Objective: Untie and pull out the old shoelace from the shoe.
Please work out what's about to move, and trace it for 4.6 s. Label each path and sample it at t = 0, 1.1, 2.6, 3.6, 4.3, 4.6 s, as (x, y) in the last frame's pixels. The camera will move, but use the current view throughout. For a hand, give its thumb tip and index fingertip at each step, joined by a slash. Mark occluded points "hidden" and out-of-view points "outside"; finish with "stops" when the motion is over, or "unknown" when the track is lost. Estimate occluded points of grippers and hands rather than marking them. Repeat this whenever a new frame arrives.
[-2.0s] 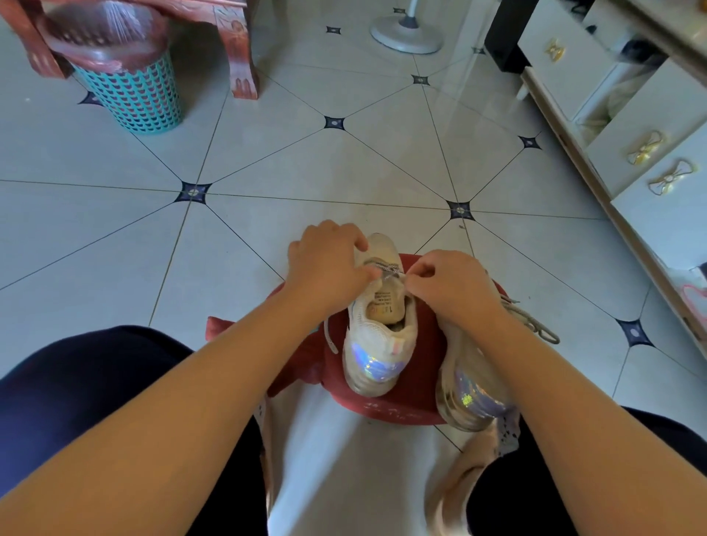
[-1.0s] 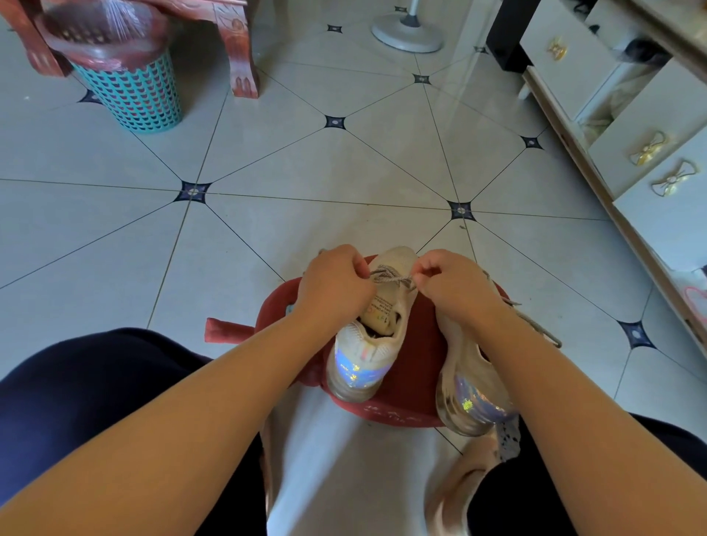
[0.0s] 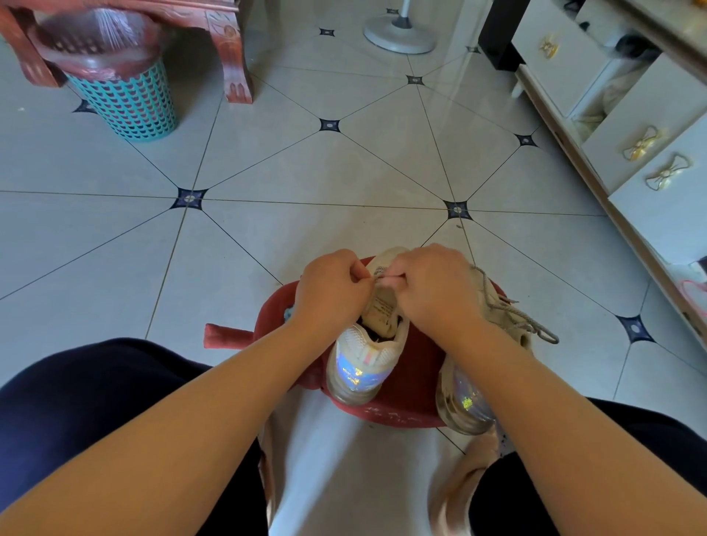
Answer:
left hand: (366, 274)/(367, 280) (360, 275)/(364, 277) (374, 272)/(383, 261) (389, 262)/(381, 260) (366, 266)/(361, 249) (387, 276)/(386, 276)
right hand: (385, 267)/(390, 275) (370, 281)/(376, 268) (389, 289)/(386, 296) (400, 291)/(400, 303) stops

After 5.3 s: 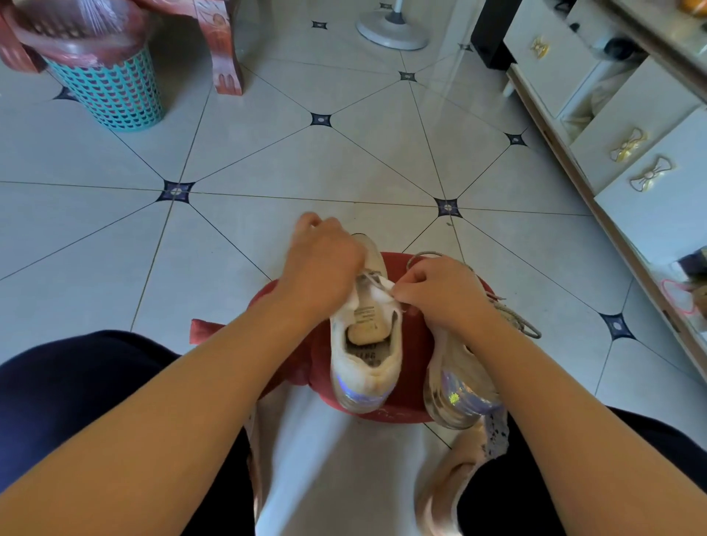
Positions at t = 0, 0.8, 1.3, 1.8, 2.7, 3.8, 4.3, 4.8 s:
grey shoelace: (370, 275) (353, 271) (374, 281) (361, 278) (359, 280) (370, 279) (381, 280) (392, 276)
left hand: (350, 253)/(359, 256) (305, 236)/(327, 236) (362, 266)/(362, 275) (341, 267)/(349, 267) (343, 280)/(341, 291) (344, 273)/(355, 267) (341, 274)/(352, 272) (337, 273)/(349, 272)
right hand: (400, 293)/(399, 306) (394, 292)/(395, 306) (378, 284)/(385, 294) (388, 285)/(397, 299) (364, 279)/(361, 286) (370, 278)/(366, 266) (409, 268)/(405, 272) (455, 236)/(448, 238)

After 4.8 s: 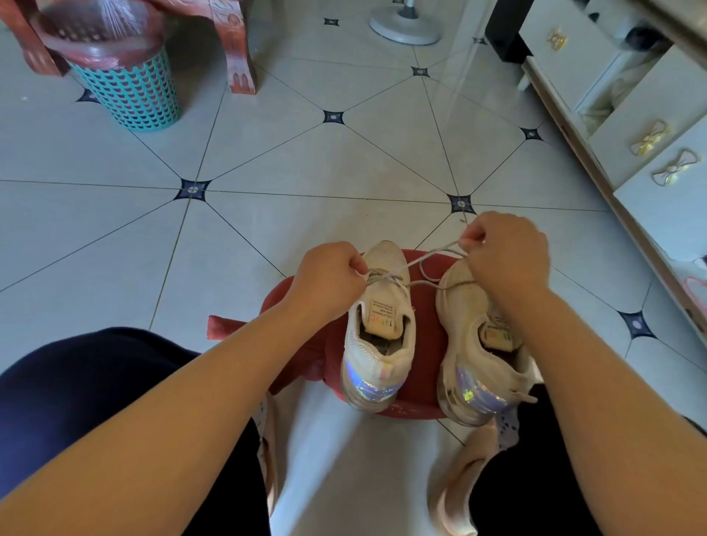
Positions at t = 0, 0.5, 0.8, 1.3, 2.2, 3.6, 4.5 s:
grey shoelace: (407, 272) (377, 272) (402, 281) (396, 274) (397, 276) (397, 284) (401, 286)
left hand: (353, 268)/(365, 267) (359, 273)/(368, 268) (348, 269)/(362, 269) (385, 269)/(391, 262) (395, 272)/(391, 265) (397, 278)/(394, 272) (390, 278)/(394, 274)
right hand: (471, 232)/(463, 234) (385, 262)/(387, 274) (444, 238)/(448, 256) (407, 275)/(408, 288) (405, 279)/(405, 295) (412, 292)/(409, 313) (415, 294)/(415, 310)

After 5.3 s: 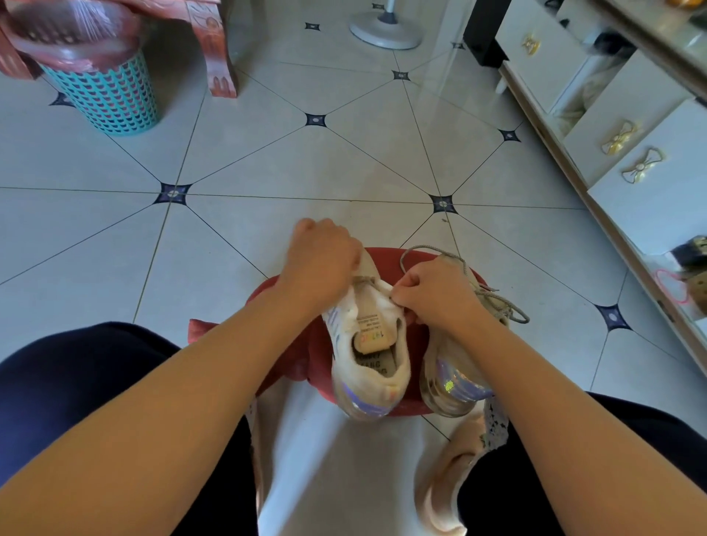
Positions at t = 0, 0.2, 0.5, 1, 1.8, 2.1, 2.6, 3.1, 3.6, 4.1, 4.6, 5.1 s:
grey shoelace: (362, 280) (343, 273) (375, 282) (364, 277) (372, 279) (363, 281) (378, 279) (378, 272) (359, 278) (360, 281) (362, 279) (382, 272)
left hand: (345, 250)/(353, 258) (296, 228)/(310, 232) (377, 283)/(378, 271) (357, 267)/(360, 277) (381, 288)/(361, 274) (355, 278)/(351, 267) (342, 271)/(347, 271) (341, 272)/(344, 264) (342, 273)/(346, 270) (346, 271)/(349, 270) (340, 273)/(351, 272) (349, 265)/(356, 263)
right hand: (399, 293)/(395, 307) (396, 295)/(390, 306) (389, 293)/(385, 307) (384, 282)/(397, 308) (387, 282)/(385, 284) (363, 280)/(360, 273) (410, 272)/(406, 278) (424, 250)/(414, 264) (373, 267)/(374, 276) (355, 280)/(353, 290) (359, 274)/(358, 279) (409, 256)/(399, 264)

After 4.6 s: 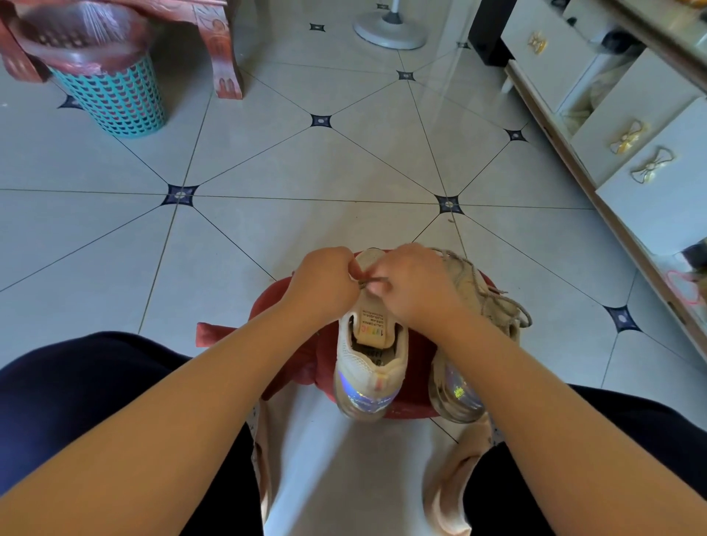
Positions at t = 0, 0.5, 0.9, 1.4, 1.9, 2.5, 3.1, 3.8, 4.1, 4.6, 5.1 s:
grey shoelace: (371, 281) (391, 274) (404, 277) (375, 274) (375, 277) (351, 271) (371, 276) (377, 281) (346, 270) (375, 280) (385, 275)
left hand: (349, 275)/(360, 274) (358, 267)/(365, 265) (336, 269)/(347, 271) (363, 267)/(364, 266) (364, 262)/(365, 265) (318, 253)/(328, 257) (365, 260)/(364, 267) (378, 280)/(378, 272) (320, 236)/(325, 243) (362, 257)/(362, 264) (380, 278)/(387, 273)
right hand: (368, 276)/(366, 281) (419, 258)/(408, 266) (449, 237)/(437, 238) (384, 275)/(405, 299) (389, 278)/(396, 296) (399, 280)/(410, 298) (386, 281)/(389, 294) (384, 279)/(400, 298) (387, 275)/(409, 301) (385, 277)/(405, 303) (388, 278)/(410, 297)

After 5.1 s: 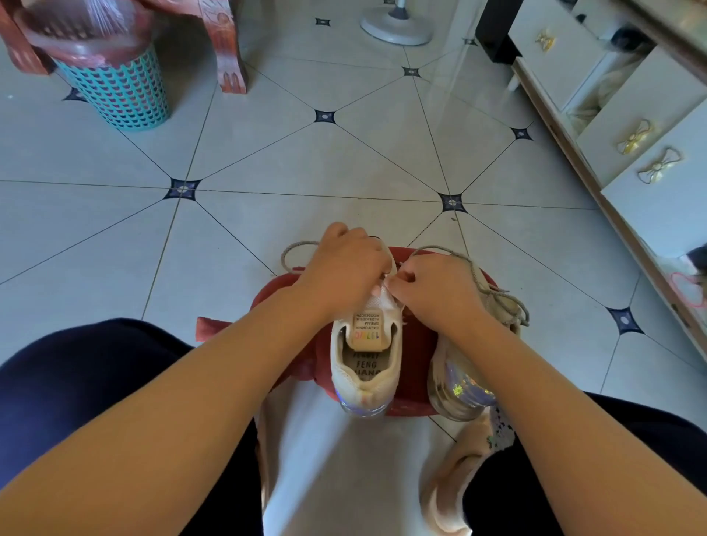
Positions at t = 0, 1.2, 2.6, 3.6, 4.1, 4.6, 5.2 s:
white sneaker with iridescent heel: (367, 332) (369, 332) (390, 338) (371, 341) stops
grey shoelace: (386, 272) (376, 275) (368, 280) (372, 282) (371, 266) (402, 276) (427, 229)
left hand: (381, 275)/(388, 270) (374, 255)/(378, 240) (366, 258)/(375, 263) (379, 293)/(350, 289) (351, 282)/(355, 278) (345, 283)/(356, 281) (347, 277)/(367, 276)
right hand: (389, 275)/(410, 294) (394, 278)/(419, 296) (404, 267)/(425, 291) (379, 276)/(379, 273) (374, 263)/(373, 267) (412, 244)/(407, 256) (456, 213)/(447, 217)

